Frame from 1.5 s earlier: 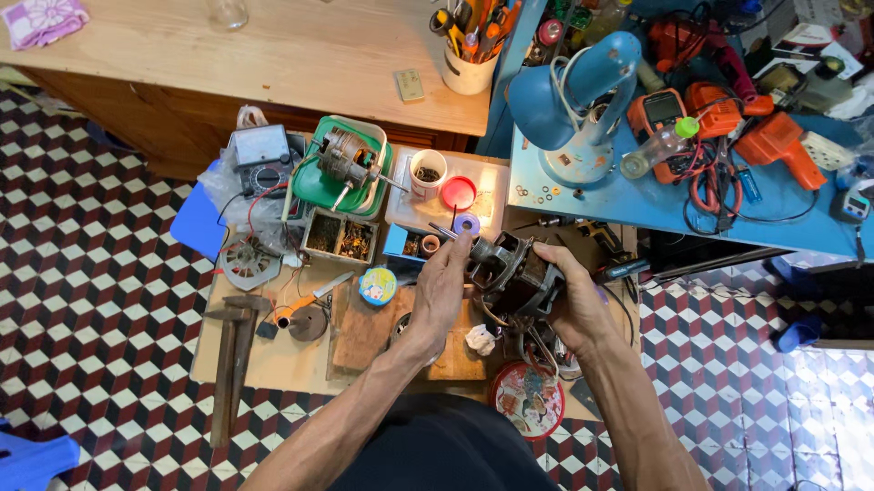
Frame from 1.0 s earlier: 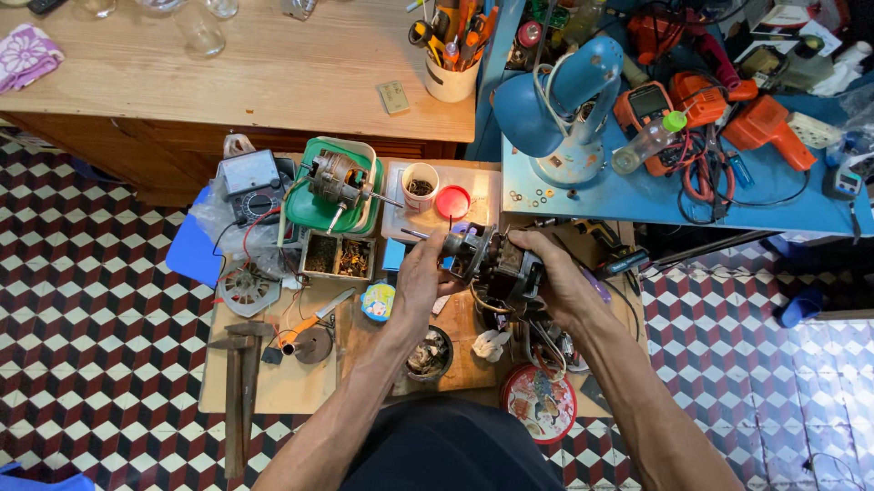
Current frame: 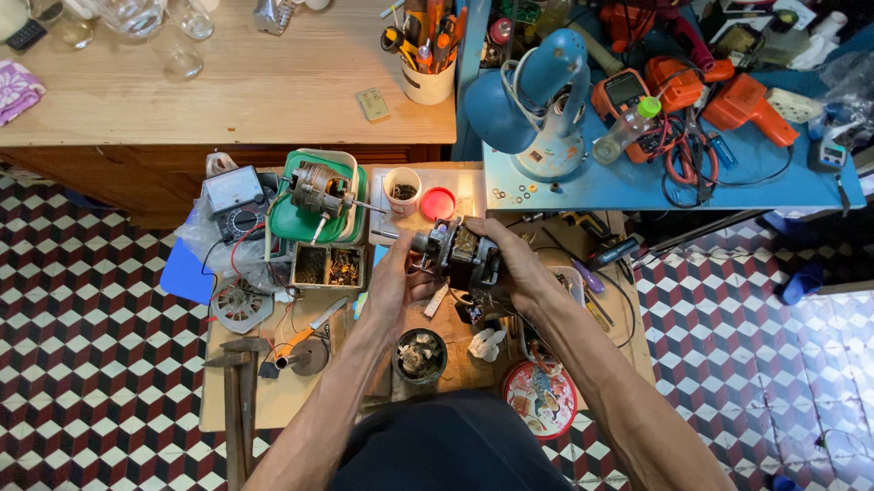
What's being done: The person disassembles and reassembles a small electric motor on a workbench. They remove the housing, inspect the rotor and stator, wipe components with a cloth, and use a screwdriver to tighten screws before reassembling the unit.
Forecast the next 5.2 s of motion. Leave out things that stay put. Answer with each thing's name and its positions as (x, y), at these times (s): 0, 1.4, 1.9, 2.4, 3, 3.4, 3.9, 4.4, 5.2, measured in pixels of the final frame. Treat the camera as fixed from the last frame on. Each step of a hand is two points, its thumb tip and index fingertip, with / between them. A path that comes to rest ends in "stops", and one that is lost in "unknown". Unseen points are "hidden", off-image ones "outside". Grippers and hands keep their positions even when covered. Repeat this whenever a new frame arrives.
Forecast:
left hand: (405, 234)/(428, 241) (427, 245)/(441, 253) (439, 233)/(457, 255) (434, 232)/(451, 259) (432, 239)/(445, 263) (432, 243)/(450, 253) (438, 243)/(456, 249) (444, 248)/(448, 242) (444, 241)/(447, 247)
right hand: (472, 219)/(457, 235) (483, 235)/(474, 247) (497, 218)/(481, 228) (489, 217)/(473, 229) (480, 227)/(472, 242) (481, 238)/(470, 249) stops

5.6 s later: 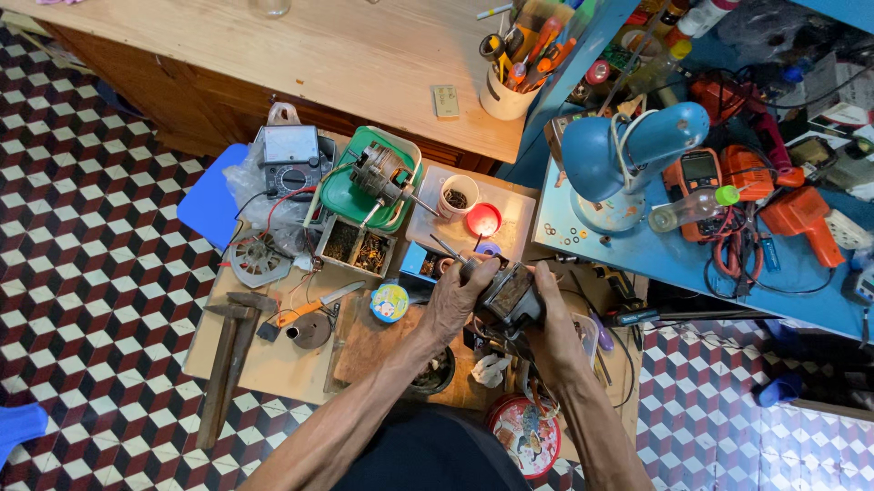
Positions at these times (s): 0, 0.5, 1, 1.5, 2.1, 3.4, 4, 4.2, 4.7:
dark electric motor body (stator and rear housing): (512, 296) (522, 287) (514, 293) (521, 293) (546, 303) (528, 351) (523, 348) (524, 348) (533, 349)
motor rotor with shaft and front end cover: (479, 274) (491, 264) (488, 269) (505, 266) (533, 274) (514, 315) (508, 315) (511, 315) (517, 314)
left hand: (493, 266)/(495, 268) (511, 263)/(452, 226) (545, 328)/(485, 243) (546, 330)/(505, 243) (559, 345)/(534, 256) (537, 397)/(519, 302) (541, 387)/(512, 291) (546, 384)/(514, 287) (541, 391)/(519, 298)
right hand: (543, 270)/(516, 271) (546, 272)/(527, 269) (542, 277)/(521, 264) (562, 289)/(533, 279) (597, 308)/(560, 296) (489, 254)/(492, 272) (479, 249)/(490, 261) (479, 248)/(496, 257) (479, 259)/(488, 279)

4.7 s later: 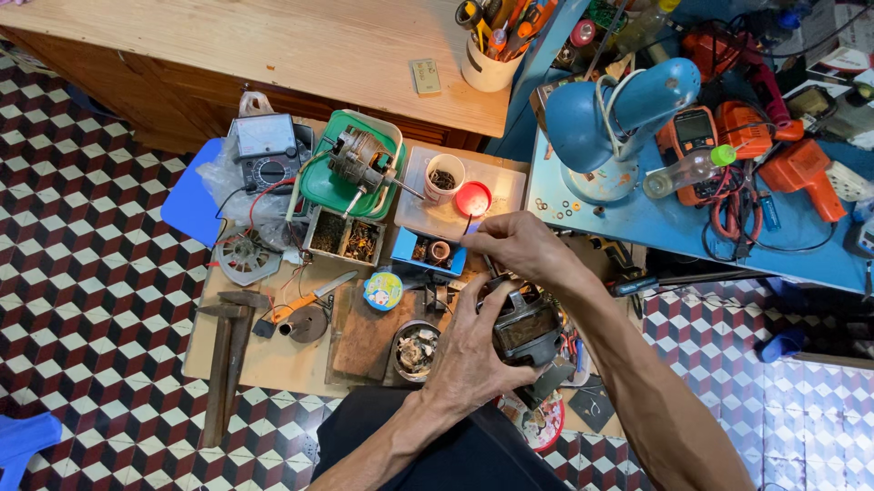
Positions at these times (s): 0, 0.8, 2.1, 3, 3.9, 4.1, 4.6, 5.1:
dark electric motor body (stator and rear housing): (526, 330) (507, 324) (486, 290) (481, 276) (477, 278) (481, 278) (524, 294) (513, 282)
motor rotor with shaft and front end cover: (508, 296) hidden (462, 267) (459, 254) (460, 253) (464, 253) (512, 261) (502, 251)
red-handled long-nose pliers: hidden hidden hidden (575, 352) (575, 352) (575, 352) (575, 328) (577, 324)
left hand: (536, 373)/(508, 280) (527, 360)/(491, 268) (514, 315)/(461, 250) (514, 302)/(459, 238) (503, 305)/(464, 240) (505, 306)/(469, 239) (536, 329)/(525, 247) (525, 323)/(515, 234)
right hand: (466, 242)/(477, 261) (452, 234)/(461, 239) (609, 331)/(571, 324) (639, 399)/(628, 394) (605, 344)/(600, 345) (543, 354)/(545, 360) (567, 332)/(576, 338) (567, 328)/(584, 327)

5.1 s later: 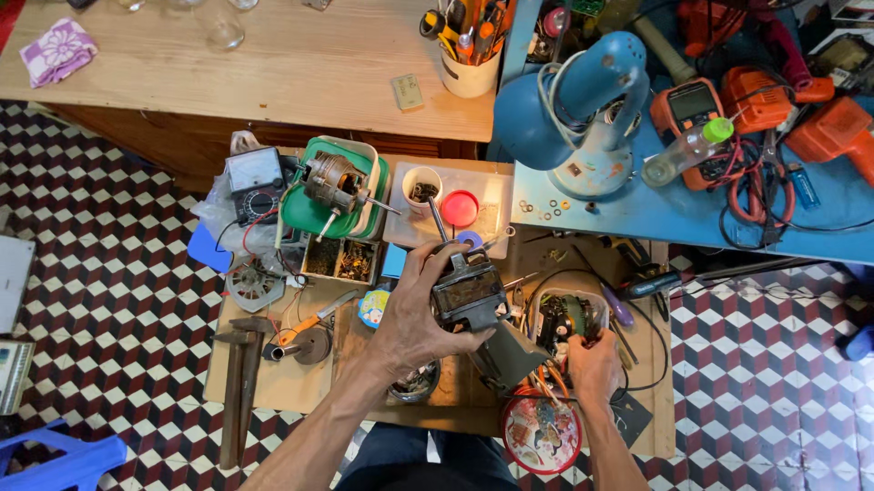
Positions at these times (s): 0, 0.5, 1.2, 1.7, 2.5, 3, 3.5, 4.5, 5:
dark electric motor body (stator and rear housing): (468, 296) (463, 305) (441, 290) (461, 303) (446, 265) (444, 287) stops
motor rotor with shaft and front end cover: (455, 265) (452, 273) (426, 260) (448, 271) (420, 246) (413, 269) stops
red-handled long-nose pliers: (586, 331) (551, 290) (411, 155) (401, 140) (535, 268) (478, 328) (521, 333) (406, 202) (348, 197)
left hand: (486, 339)/(465, 246) (475, 350)/(450, 253) (451, 335)/(424, 239) (467, 352)/(447, 251) (476, 293)/(416, 224) (482, 303)/(404, 249) (484, 306)/(408, 257) (481, 318)/(412, 248) (468, 325)/(409, 248)
right hand: (574, 336)/(595, 334) (546, 323)/(543, 287) (444, 158)/(426, 150) (429, 139)/(429, 142) (512, 290)/(539, 258) (465, 334)/(496, 292) (480, 354)/(525, 318) (435, 218)/(408, 176) (380, 188)/(361, 196)

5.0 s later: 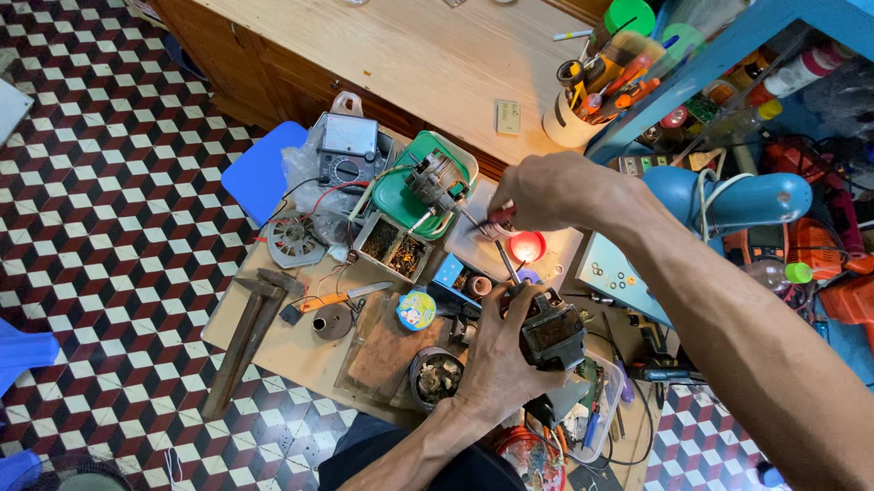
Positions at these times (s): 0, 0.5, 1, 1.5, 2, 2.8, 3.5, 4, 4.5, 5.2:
dark electric motor body (stator and rear housing): (553, 336) (554, 332) (556, 314) (545, 303) (540, 299) (539, 307) (535, 312) (528, 312) (532, 311) (539, 326)
motor rotor with shaft and front end cover: (531, 303) (535, 299) (538, 286) (524, 276) (520, 273) (517, 282) (520, 287) (512, 287) (512, 290) (513, 302)
red-handled long-nose pliers: (500, 215) (530, 196) (595, 415) (614, 409) (614, 409) (614, 409) (614, 409) (614, 409) (614, 409) hidden
left hand: (563, 371)/(532, 281) (569, 366)/(544, 280) (569, 350)/(539, 267) (564, 336)/(526, 259) (565, 336)/(519, 256) (564, 340)/(518, 264) (562, 348)/(521, 270) (561, 347)/(513, 266) (563, 344)/(511, 268) (543, 353)/(522, 286)
right hand: (522, 216)/(492, 213) (553, 218)/(521, 194) (581, 416)/(595, 408) (564, 352)/(557, 344) (558, 347)/(544, 348) (547, 353)/(545, 351) (557, 355)/(526, 365) (552, 350)/(521, 363) (580, 339)/(557, 325) (572, 339)/(549, 318)

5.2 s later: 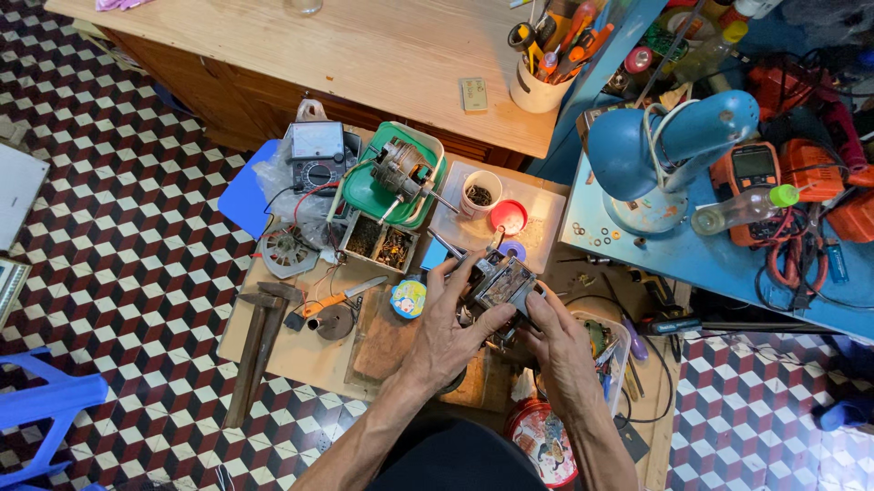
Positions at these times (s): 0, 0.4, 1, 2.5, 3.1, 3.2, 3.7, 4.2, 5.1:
dark electric motor body (stator and rear housing): (507, 289) (518, 292) (542, 300) (542, 311) (560, 317) (559, 319) (557, 336) (565, 349) (565, 343)
motor rotor with shaft and front end cover: (478, 270) (489, 275) (508, 279) (510, 283) (519, 281) (518, 282) (510, 280) (496, 272) (443, 273)
left hand: (508, 314)/(483, 252) (523, 320)/(488, 255) (491, 284)/(465, 254) (482, 244)/(515, 266) (479, 234)/(513, 253) (478, 234)/(511, 251) (470, 235)/(502, 251) (454, 231)/(487, 243) (412, 242)/(429, 239)
right hand: (540, 297)/(523, 281) (537, 295)/(527, 286) (549, 298)/(557, 279) (546, 311)/(555, 289) (560, 313)/(567, 289) (563, 312)/(568, 289) (570, 332)/(572, 305) (587, 356)/(581, 318) (597, 357)/(583, 313)

